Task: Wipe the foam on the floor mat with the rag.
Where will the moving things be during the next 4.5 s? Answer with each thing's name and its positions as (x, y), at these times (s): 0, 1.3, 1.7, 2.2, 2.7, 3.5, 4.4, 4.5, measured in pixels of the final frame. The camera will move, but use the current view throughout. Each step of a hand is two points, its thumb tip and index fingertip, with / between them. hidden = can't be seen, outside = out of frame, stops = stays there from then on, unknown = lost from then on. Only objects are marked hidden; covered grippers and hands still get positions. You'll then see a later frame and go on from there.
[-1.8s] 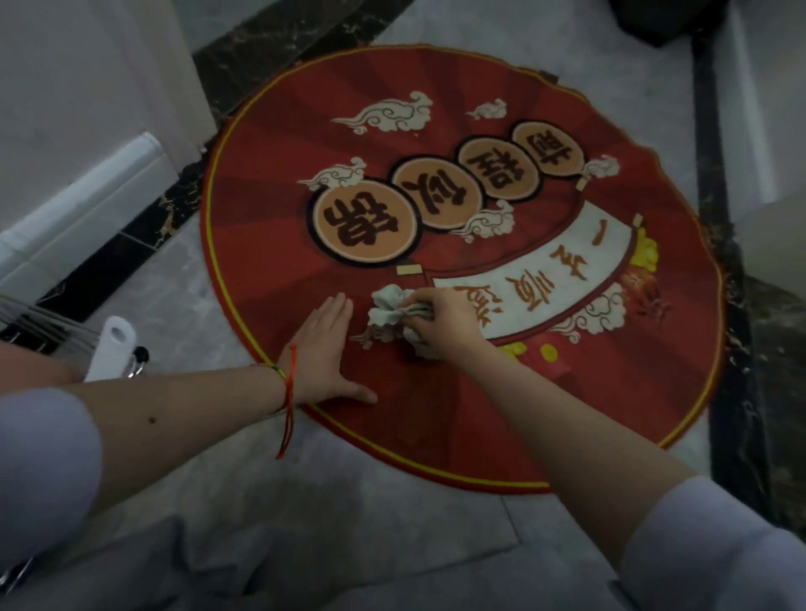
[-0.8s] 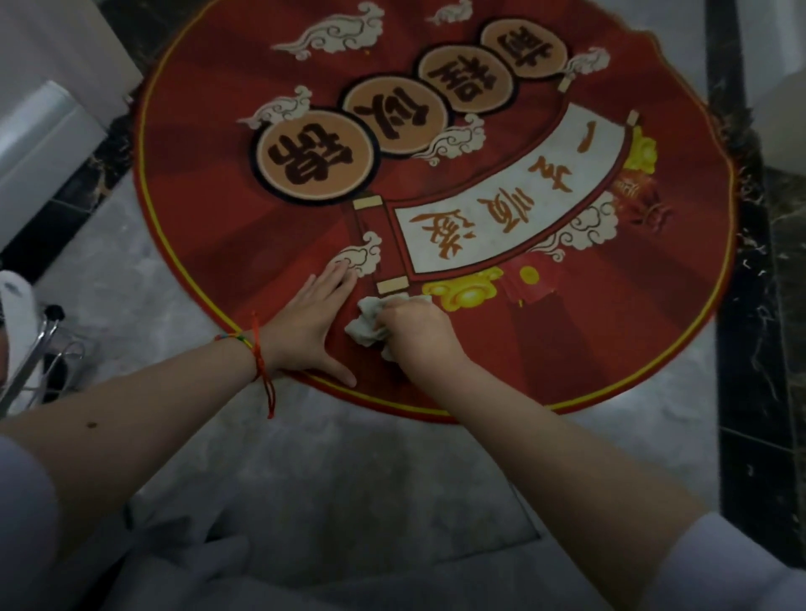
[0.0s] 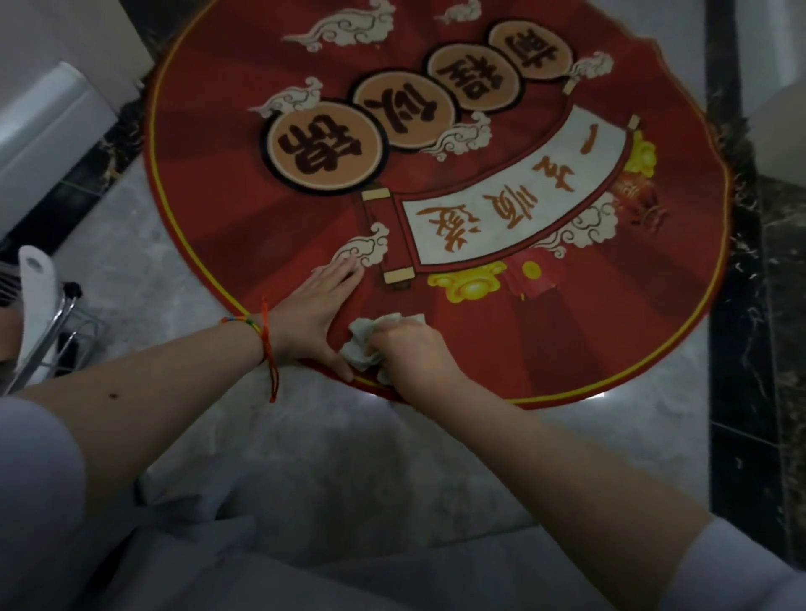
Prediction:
pale green rag: (371, 341) (398, 325) (400, 312) (412, 293) (424, 312) (392, 302) (360, 321) (359, 323)
right hand: (383, 354)/(369, 344) (411, 344)/(399, 325) (414, 323)/(407, 303) (421, 297)/(421, 283) (435, 286)/(437, 277) (416, 322)/(402, 310) (358, 322)/(367, 315) (358, 324)/(362, 312)

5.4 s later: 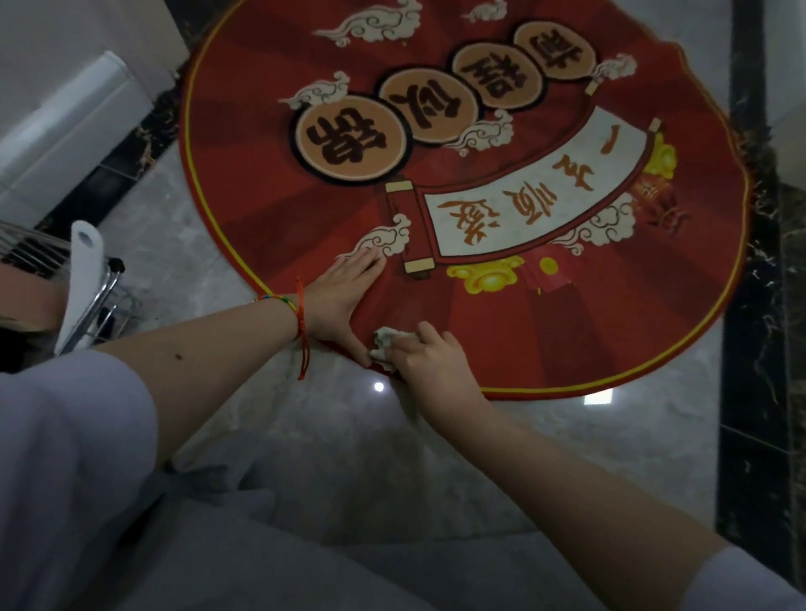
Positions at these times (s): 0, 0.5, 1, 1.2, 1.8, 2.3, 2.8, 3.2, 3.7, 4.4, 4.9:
pale green rag: (387, 348) (415, 325) (431, 295) (434, 296) (404, 298) (385, 312) (379, 332) (397, 349) (413, 346) (435, 314) (426, 290)
left hand: (377, 363)/(383, 251) (385, 366)/(397, 253) (385, 365)/(397, 253) (386, 366)/(397, 252) (385, 365)/(388, 254) (385, 366)/(386, 254) (386, 365)/(388, 254) (385, 369)/(387, 257) (395, 371)/(389, 258) stops
right hand: (405, 383)/(394, 374) (425, 331)/(415, 317) (438, 297)/(435, 289) (446, 297)/(439, 282) (405, 295)/(407, 292) (378, 319)/(383, 314) (379, 352)/(380, 345) (396, 344)/(384, 335) (422, 374)/(411, 375) (437, 336)/(423, 317) (429, 281)/(425, 269)

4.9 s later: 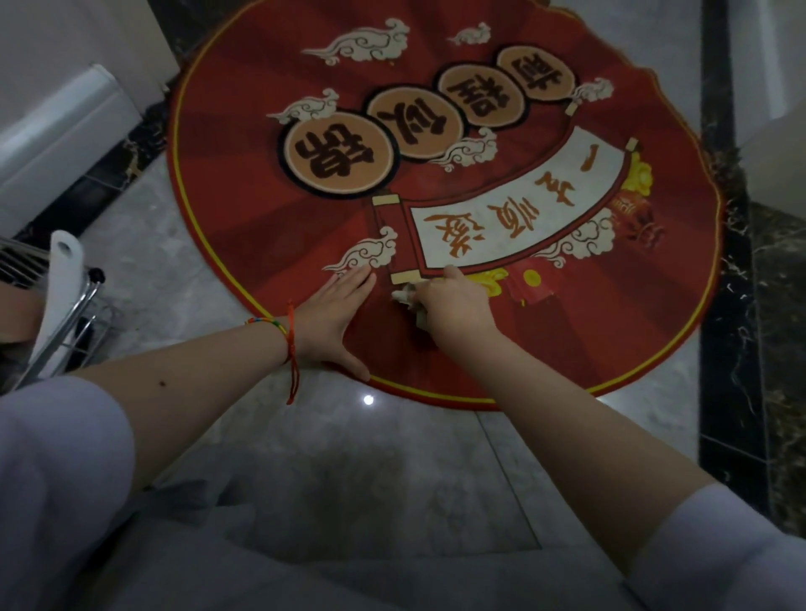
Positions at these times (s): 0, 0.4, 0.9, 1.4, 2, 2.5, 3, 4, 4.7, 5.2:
pale green rag: (411, 301) (378, 316) (377, 326) (382, 345) (407, 340) (424, 309) (413, 314) (283, 231) (253, 245) (268, 242)
left hand: (378, 382)/(376, 269) (378, 377)/(375, 270) (376, 380)/(373, 270) (374, 378)/(375, 269) (380, 381)/(377, 269) (377, 381)/(377, 270) (375, 374)/(374, 267) (303, 275)/(219, 221) (292, 280)/(211, 225) (291, 277)/(209, 224)
right hand: (414, 292)/(410, 281) (377, 323)/(371, 329) (371, 351)/(376, 340) (383, 376)/(364, 362) (404, 347)/(386, 323) (436, 301)/(420, 288) (419, 302)/(415, 288) (285, 221)/(281, 211) (248, 242)/(254, 239) unknown

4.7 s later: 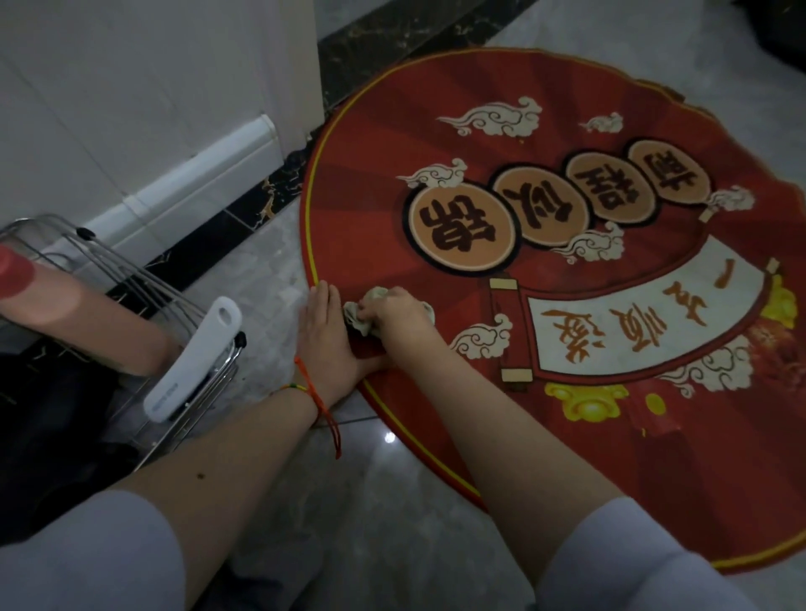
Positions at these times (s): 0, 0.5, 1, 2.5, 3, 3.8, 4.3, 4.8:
pale green rag: (368, 311) (383, 311) (398, 311) (413, 312) (400, 305) (365, 316) (390, 309) (420, 288)

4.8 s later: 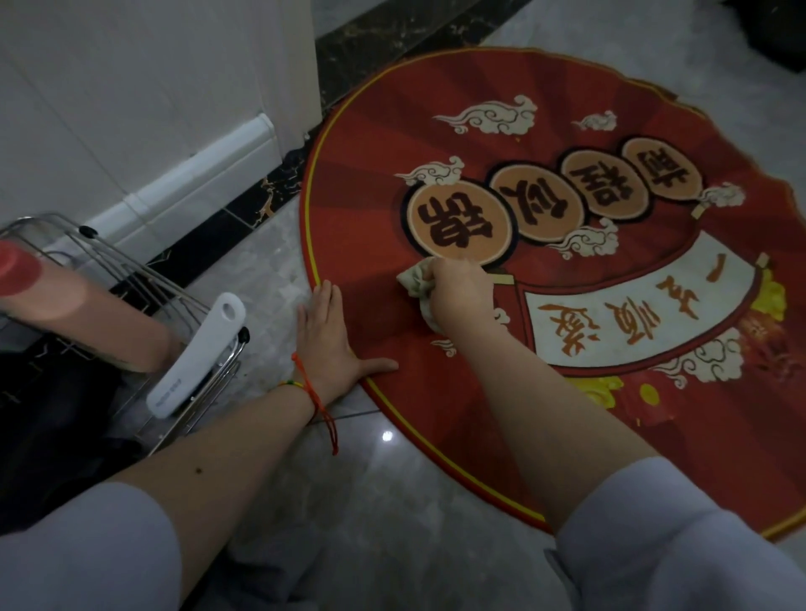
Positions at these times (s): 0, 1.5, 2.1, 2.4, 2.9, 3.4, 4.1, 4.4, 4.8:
pale green rag: (419, 285) (369, 321) (405, 292) (422, 291) (421, 294) (382, 311) (376, 310) (401, 275) (358, 317)
right hand: (443, 288)/(433, 275) (391, 349)/(386, 344) (418, 297)/(414, 288) (441, 293)/(432, 285) (435, 307)/(427, 303) (392, 313)/(388, 306) (394, 316)/(379, 303) (408, 284)/(405, 276) (364, 329)/(355, 318)

